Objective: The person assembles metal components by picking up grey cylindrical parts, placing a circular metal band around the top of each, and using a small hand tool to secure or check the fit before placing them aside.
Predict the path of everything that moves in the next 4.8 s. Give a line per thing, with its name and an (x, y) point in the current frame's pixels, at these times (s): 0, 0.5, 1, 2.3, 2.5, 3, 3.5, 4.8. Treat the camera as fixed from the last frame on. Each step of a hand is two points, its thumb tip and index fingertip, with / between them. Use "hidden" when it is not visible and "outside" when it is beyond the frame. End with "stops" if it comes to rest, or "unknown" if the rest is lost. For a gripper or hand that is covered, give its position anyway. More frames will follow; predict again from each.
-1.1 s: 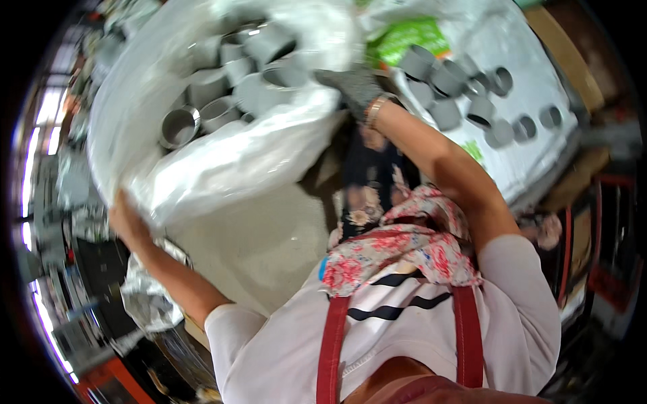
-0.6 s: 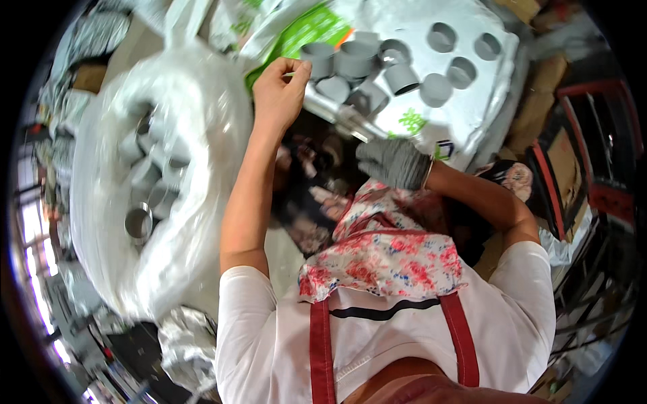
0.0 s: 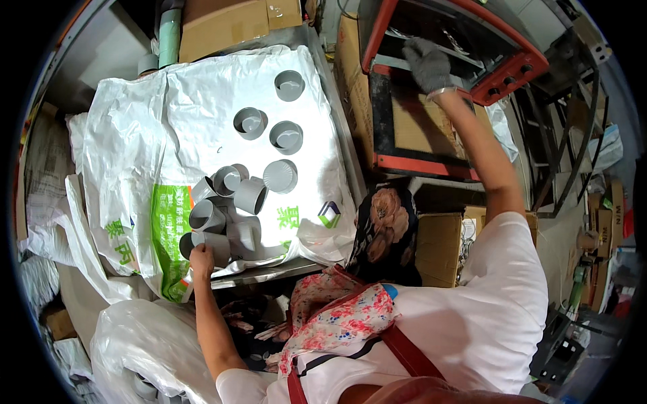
grey ribbed cylindrical cup: (210, 247) (266, 278) (312, 306) (335, 323) (311, 328) (167, 395) stops
grey ribbed cylindrical cup: (241, 237) (241, 237) (241, 237) (241, 237) (241, 237) (243, 240) (307, 286) (326, 316)
circular metal band: hidden hidden (299, 271) (336, 318) (312, 325) (163, 395) stops
left hand: (209, 246)/(207, 249) (244, 278)/(247, 294) (297, 308)/(277, 279) (291, 333)/(295, 339) (252, 364)/(251, 359) (217, 382)/(215, 380) (295, 295)/(291, 297) (306, 300)/(297, 303)
right hand: (405, 48)/(408, 43) (404, 25)/(407, 21) (325, 294)/(316, 291) (320, 321)/(308, 316) (285, 306)/(277, 302) (248, 242)/(243, 239) (314, 251)/(300, 236) (342, 273)/(342, 271)

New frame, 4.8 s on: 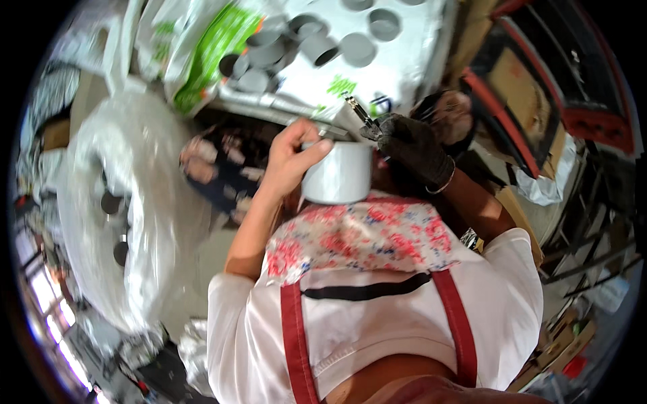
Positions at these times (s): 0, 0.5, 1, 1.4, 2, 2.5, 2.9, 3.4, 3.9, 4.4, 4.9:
grey ribbed cylindrical cup: (337, 173) (316, 190) (320, 188) (321, 186) (326, 182) (328, 184) (277, 182) (98, 207) stops
grey ribbed cylindrical cup: (265, 47) (265, 47) (265, 47) (265, 47) (265, 47) (265, 47) (265, 47) (272, 49) (289, 181) (310, 196) (302, 198)
circular metal band: (362, 114) (306, 163) (312, 164) (311, 160) (326, 155) (323, 184) (254, 188) hidden hidden hidden hidden
circular metal band: hidden hidden hidden hidden hidden hidden hidden hidden (284, 150) (303, 171) (302, 193)
left hand: (327, 144)/(314, 144) (306, 174)/(304, 160) (297, 169)/(298, 169) (293, 166)/(295, 164) (297, 156)/(305, 151) (288, 166)/(297, 157) (216, 182)/(213, 167) (177, 184)/(177, 181) (281, 172)/(285, 141) (282, 182)/(285, 177) (268, 179)/(280, 169)
right hand: (382, 140)/(381, 139) (332, 169)/(335, 156) (332, 159)/(332, 146) (330, 159)/(334, 149) (353, 165)/(353, 155) (339, 155)/(339, 140) (318, 130)/(318, 123) (276, 53)/(280, 47) (309, 154)/(304, 150) (339, 169)/(327, 166) (325, 176)/(311, 156)

